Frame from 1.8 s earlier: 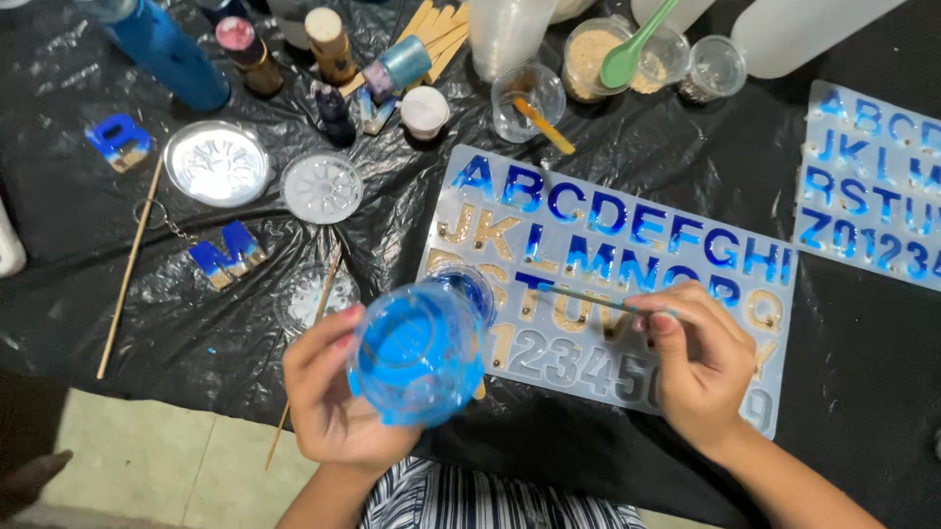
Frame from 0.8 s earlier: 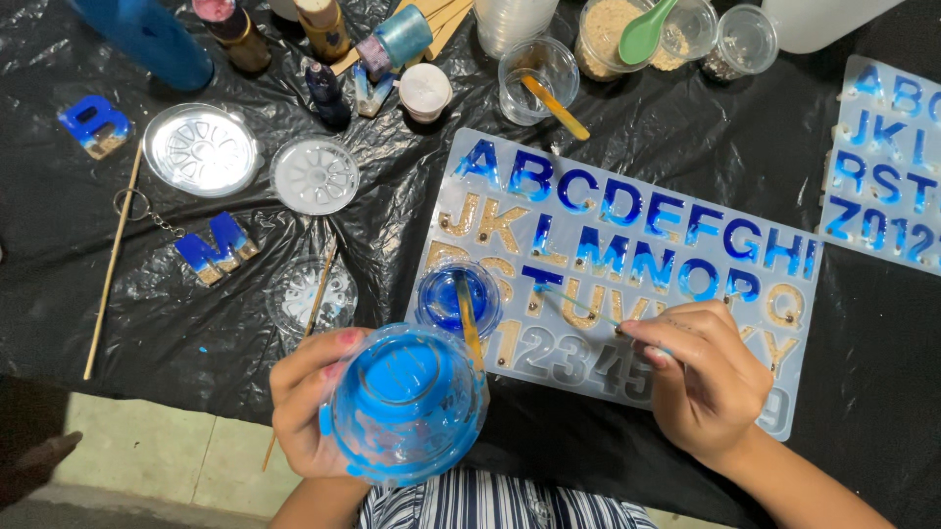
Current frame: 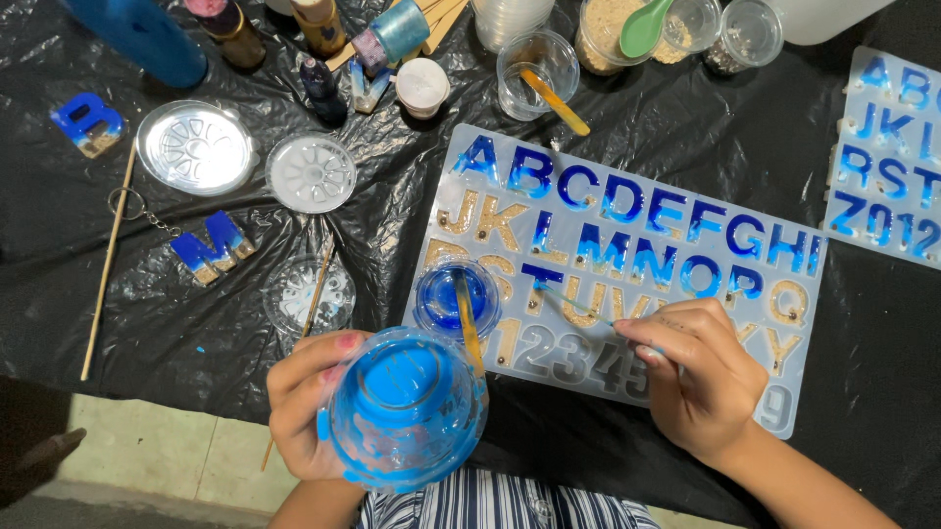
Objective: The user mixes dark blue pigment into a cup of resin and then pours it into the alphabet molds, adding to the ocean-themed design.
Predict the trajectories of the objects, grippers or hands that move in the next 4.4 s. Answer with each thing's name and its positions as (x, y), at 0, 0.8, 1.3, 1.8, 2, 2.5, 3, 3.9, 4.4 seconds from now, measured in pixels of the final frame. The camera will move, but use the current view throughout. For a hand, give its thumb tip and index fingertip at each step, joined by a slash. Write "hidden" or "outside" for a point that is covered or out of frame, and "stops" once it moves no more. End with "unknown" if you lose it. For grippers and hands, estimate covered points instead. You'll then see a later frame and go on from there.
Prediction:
plastic cup of light blue resin: (403, 407) (402, 410) (402, 410) (401, 413) (400, 412) (401, 410) (400, 410) (574, 408) (593, 427)
blue-stained wooden stir stick: (588, 312) (586, 311) (584, 313) (587, 313) (587, 313) (592, 314) (593, 312) (633, 412) (626, 460)
left hand: (344, 408)/(334, 374) (354, 418)/(333, 379) (344, 415)/(334, 380) (363, 433)/(331, 383) (362, 431)/(330, 385) (369, 426)/(332, 382) (368, 430)/(333, 383) (523, 412)/(524, 389) (534, 422)/(538, 399)
right hand: (648, 344)/(628, 329) (643, 342)/(624, 327) (634, 344)/(616, 327) (648, 339)/(625, 329) (646, 342)/(621, 329) (662, 337)/(635, 333) (660, 342)/(632, 331) (727, 447)/(703, 444) outside/(692, 509)

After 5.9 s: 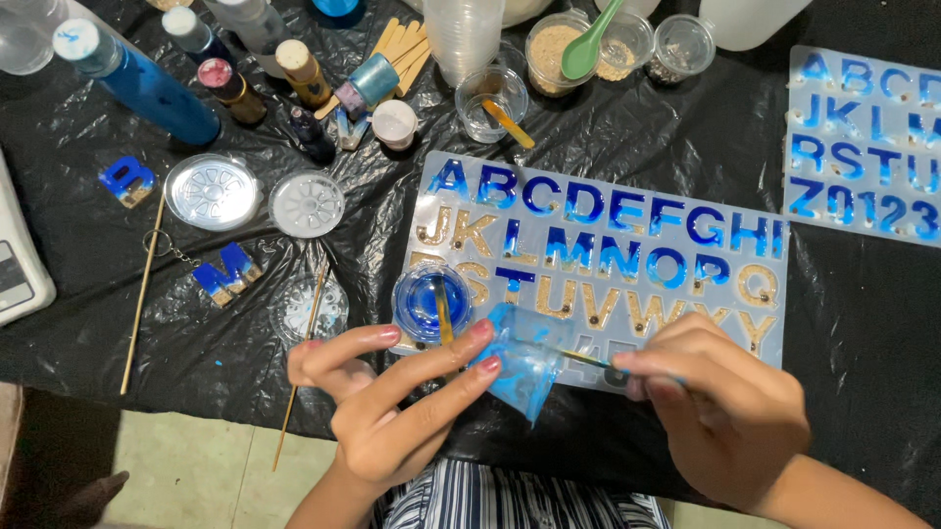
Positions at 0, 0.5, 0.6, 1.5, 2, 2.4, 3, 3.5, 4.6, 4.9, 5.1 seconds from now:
plastic cup of light blue resin: (522, 357) (525, 355) (501, 350) (375, 370) (380, 372) (384, 379) (383, 387) (383, 389) (385, 396) stops
blue-stained wooden stir stick: (576, 357) (581, 352) (585, 341) (550, 297) stops
left hand: (464, 375)/(493, 361) (486, 389)/(491, 370) (470, 376)/(455, 363) (381, 429)/(315, 353) (382, 433)/(322, 356) (364, 393)/(327, 356) (358, 382)/(324, 361) stops
right hand: (661, 380)/(620, 362) (606, 332)/(610, 373) (629, 322)/(634, 358) (593, 309)/(578, 300) (587, 312)/(573, 300) (602, 317)/(587, 304) (597, 321)/(585, 305) (587, 319)/(575, 301) (584, 316)/(570, 308) (579, 319)/(567, 306) (590, 321)/(576, 308)

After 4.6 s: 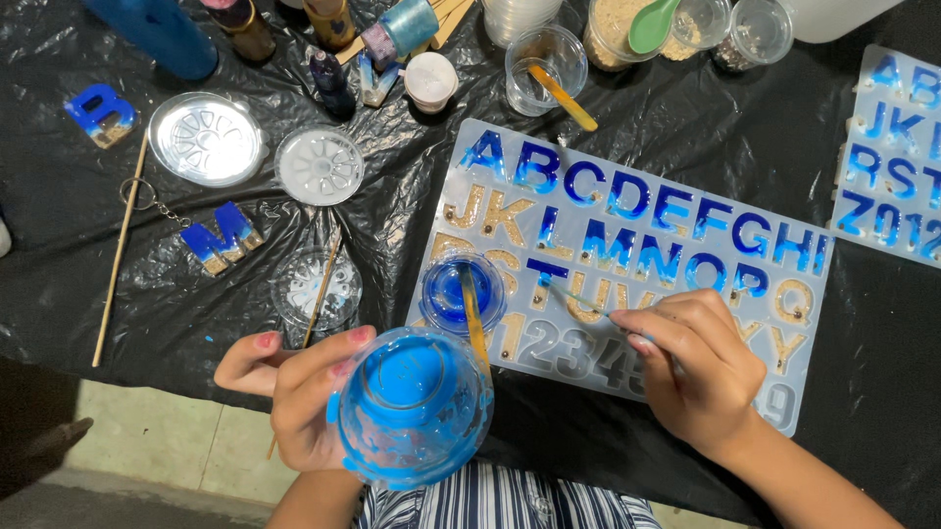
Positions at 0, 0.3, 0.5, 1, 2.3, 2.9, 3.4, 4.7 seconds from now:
plastic cup of light blue resin: (413, 406) (414, 406) (414, 407) (413, 407) (411, 409) (411, 411) (411, 412) (460, 372)
blue-stained wooden stir stick: (591, 307) (591, 306) (594, 306) (589, 304) (587, 314) (589, 314) (584, 322) (786, 390)
left hand: (372, 388)/(347, 366) (377, 386)/(348, 366) (378, 382)/(348, 364) (370, 388)/(349, 366) (369, 387)/(347, 366) (383, 387)/(347, 369) (370, 386)/(345, 370) (458, 402)/(392, 383)
right hand: (639, 331)/(621, 319) (632, 334)/(616, 317) (644, 338)/(628, 320) (635, 334)/(618, 317) (648, 331)/(618, 331) (652, 330)/(624, 331) (631, 337)/(610, 331) outside/(891, 490)

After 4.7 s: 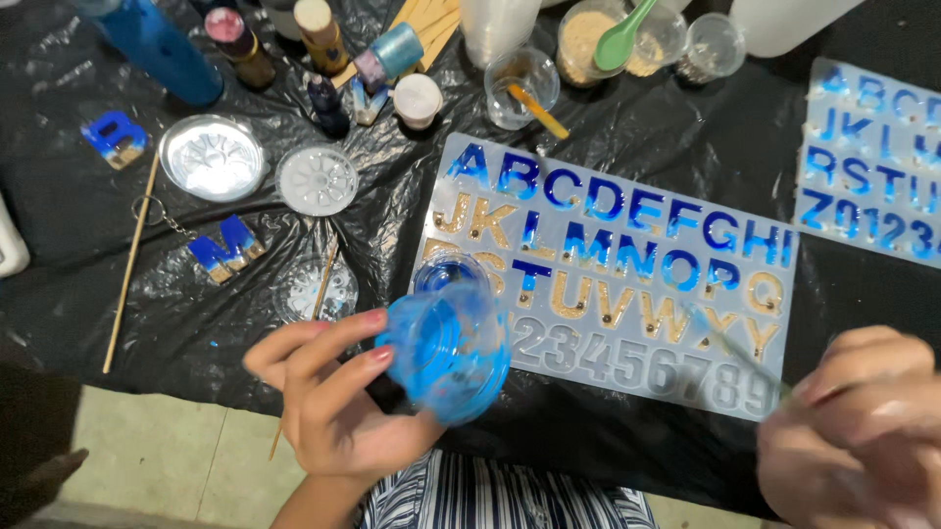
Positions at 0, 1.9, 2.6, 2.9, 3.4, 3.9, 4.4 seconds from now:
plastic cup of light blue resin: (447, 350) (212, 318) stops
blue-stained wooden stir stick: (743, 357) (204, 278) stops
clear plastic cup: (520, 88) (520, 88) (520, 88) (520, 88) (544, 427) (512, 397) (514, 382)
yellowish wooden stir stick: (538, 112) (538, 112) (538, 112) (538, 112) (569, 423) (546, 412) (582, 355)
left hand: (446, 379)/(385, 359) (231, 368)/(188, 304) (153, 455)/(1, 390) (260, 490)/(208, 432) (481, 471)/(431, 395) (482, 412)/(474, 375) (475, 398)/(467, 379)
right hand: (901, 525)/(842, 442) (829, 301)/(812, 271) (552, 160)/(587, 49) (512, 124)/(572, 3) (567, 477)/(637, 393) (614, 470)/(620, 467) (640, 345)/(613, 339)

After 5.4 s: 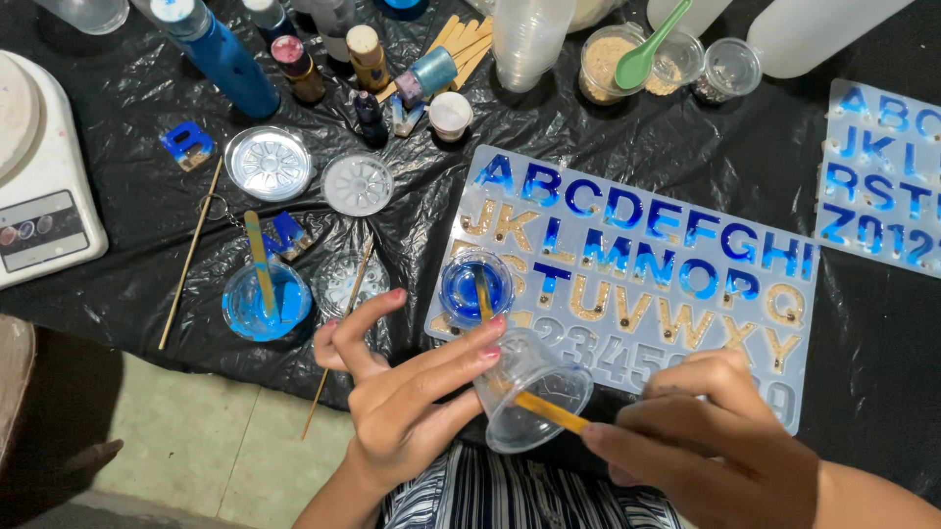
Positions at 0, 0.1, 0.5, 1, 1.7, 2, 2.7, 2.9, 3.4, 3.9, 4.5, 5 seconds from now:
clear plastic cup: (529, 389) (526, 385) (540, 366) (449, 355) (443, 419) (442, 418) (437, 423) (437, 424) (427, 426) stops
yellowish wooden stir stick: (551, 411) (565, 405) (587, 368) (644, 318) (592, 318) (589, 321) (593, 323) (598, 326) (590, 318) (587, 319) (591, 310) (589, 307)
left hand: (494, 375)/(493, 352) (492, 373)/(491, 350) (497, 368)/(512, 353) (463, 356)/(395, 336) (454, 422)/(383, 384) (466, 413)/(381, 386) (467, 422)/(380, 381) (468, 424)/(383, 381) (463, 427)/(379, 381) (437, 426)/(374, 384) (411, 418)/(376, 384) (436, 424)/(374, 382)
right hand: (615, 491)/(588, 435) (634, 470)/(609, 428) (639, 371)/(618, 365) (702, 315)/(680, 311) (631, 335)/(620, 328) (624, 339)/(616, 330) (641, 346)/(630, 337) (644, 345)/(634, 336) (633, 333)/(624, 329) (626, 326)/(615, 324) (631, 320)/(621, 320) (615, 309)/(607, 313)

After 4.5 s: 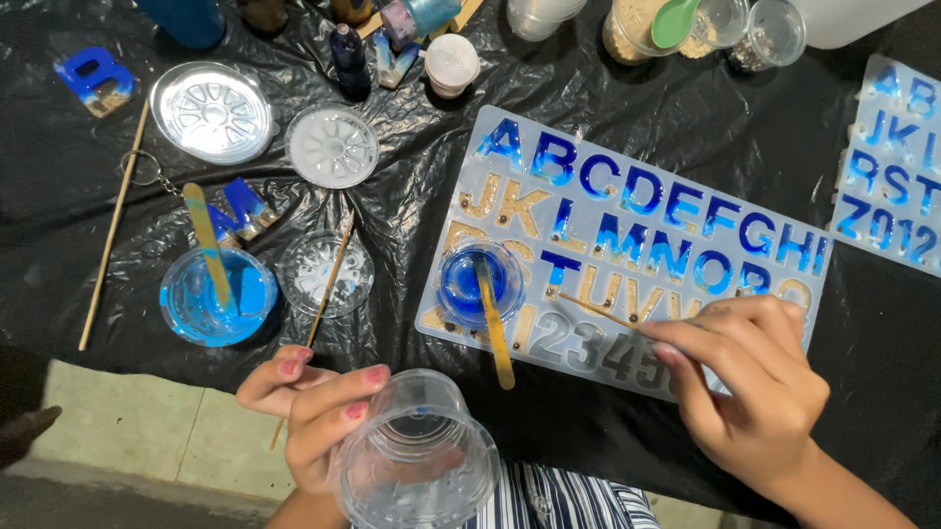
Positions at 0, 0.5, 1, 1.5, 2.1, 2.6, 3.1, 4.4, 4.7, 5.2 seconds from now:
clear plastic cup: (418, 450) (420, 451) (422, 452) (424, 449) (423, 449) (443, 430) (487, 405) (416, 409) (411, 411) (408, 416)
yellowish wooden stir stick: (606, 313) (604, 311) (594, 312) (607, 308) (597, 311) (681, 330) (539, 406) (598, 309) (594, 315) (596, 317)
left hand: (405, 451)/(362, 413) (433, 451)/(360, 410) (373, 427)/(364, 407) (464, 457)/(363, 412) (437, 448)/(364, 409) (468, 429)/(381, 400) (436, 400)/(436, 410) (366, 403)/(346, 382) (437, 411)/(341, 388) (387, 412)/(337, 385)
right hand: (663, 338)/(649, 334) (648, 326)/(635, 326) (637, 321)/(626, 321) (651, 324)/(640, 321) (632, 331)/(626, 325) (780, 361)/(746, 345) (587, 480)/(590, 465) (656, 335)/(646, 326) (645, 341)/(633, 334) (646, 347)/(637, 339)

